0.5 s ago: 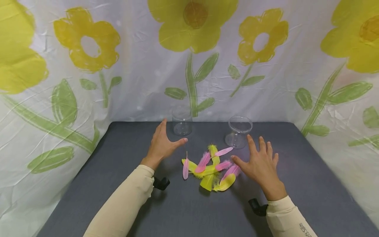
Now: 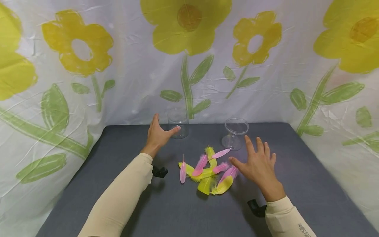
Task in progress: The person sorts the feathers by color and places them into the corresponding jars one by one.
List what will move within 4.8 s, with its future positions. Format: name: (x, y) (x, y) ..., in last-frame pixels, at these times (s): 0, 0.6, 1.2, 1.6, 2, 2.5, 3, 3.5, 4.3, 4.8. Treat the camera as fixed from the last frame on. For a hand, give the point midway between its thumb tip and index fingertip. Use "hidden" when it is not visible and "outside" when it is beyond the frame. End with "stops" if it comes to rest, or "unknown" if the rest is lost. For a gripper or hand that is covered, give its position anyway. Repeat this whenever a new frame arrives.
clear glass jar: (178, 123) (178, 123) (178, 122) (176, 122) (170, 127) (165, 134) (159, 145) (155, 159) (156, 172) (155, 172)
left hand: (165, 119) (170, 118) (174, 115) (173, 116) (166, 120) (159, 127) (154, 138) (150, 152) (151, 165) (150, 165)
right hand: (235, 148) (236, 147) (239, 146) (239, 145) (239, 145) (238, 144) (237, 144) (237, 145) (246, 139) (245, 141)

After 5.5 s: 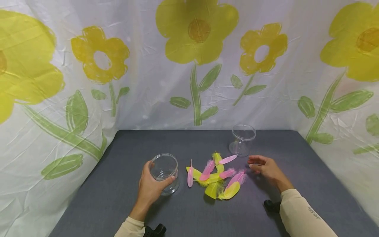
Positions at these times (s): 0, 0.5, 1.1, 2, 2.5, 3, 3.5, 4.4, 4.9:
large pink feather: (237, 178) (237, 179) (241, 175) (242, 152) (220, 146) (200, 148) (179, 156) (169, 172) (170, 173)
right hand: (246, 161) (241, 166) (247, 162) (256, 140) (235, 132) (214, 133) (191, 139) (168, 157) (168, 159)

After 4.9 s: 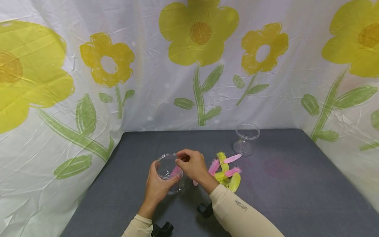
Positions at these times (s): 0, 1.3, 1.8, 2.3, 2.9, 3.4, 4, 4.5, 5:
right hand: (173, 158) (219, 143) (235, 141) (236, 144) (232, 146) (233, 147) (236, 150) (236, 152) (236, 153)

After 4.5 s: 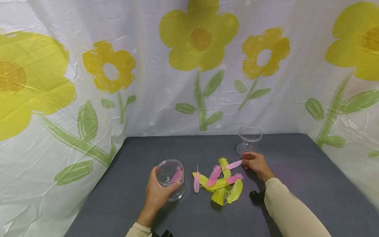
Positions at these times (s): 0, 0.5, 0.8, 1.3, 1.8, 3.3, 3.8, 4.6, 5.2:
slim pale pink feather: (234, 165) (234, 165) (235, 163) (238, 154) (231, 143) (174, 165) (172, 174) (175, 176) (175, 175)
right hand: (238, 158) (239, 159) (241, 156) (245, 147) (239, 137) (180, 154) (174, 163) (175, 164) (210, 149)

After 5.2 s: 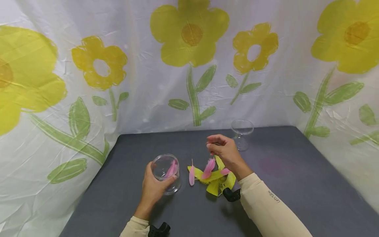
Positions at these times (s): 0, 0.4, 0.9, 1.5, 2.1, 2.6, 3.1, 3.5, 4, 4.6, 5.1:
curved pink feather: (226, 171) (226, 171) (226, 171) (226, 171) (226, 171) (227, 168) (226, 167) (226, 165) (228, 156) (225, 151) (218, 148)
right hand: (204, 143) (223, 141) (232, 146) (234, 158) (233, 163) (233, 166) (233, 165) (234, 164) (235, 160) (234, 153) (229, 144)

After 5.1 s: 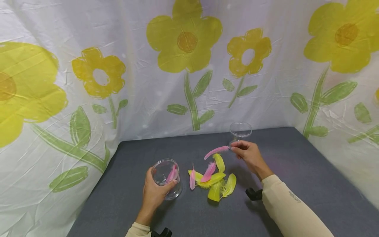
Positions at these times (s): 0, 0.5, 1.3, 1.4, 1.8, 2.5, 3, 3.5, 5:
curved pink feather: (216, 151) (194, 147) (169, 163) (168, 165) (166, 173) (167, 177) stops
right hand: (228, 147) (206, 141) (179, 153) (177, 155) (171, 164) (168, 165) (181, 147) (201, 132) (207, 153)

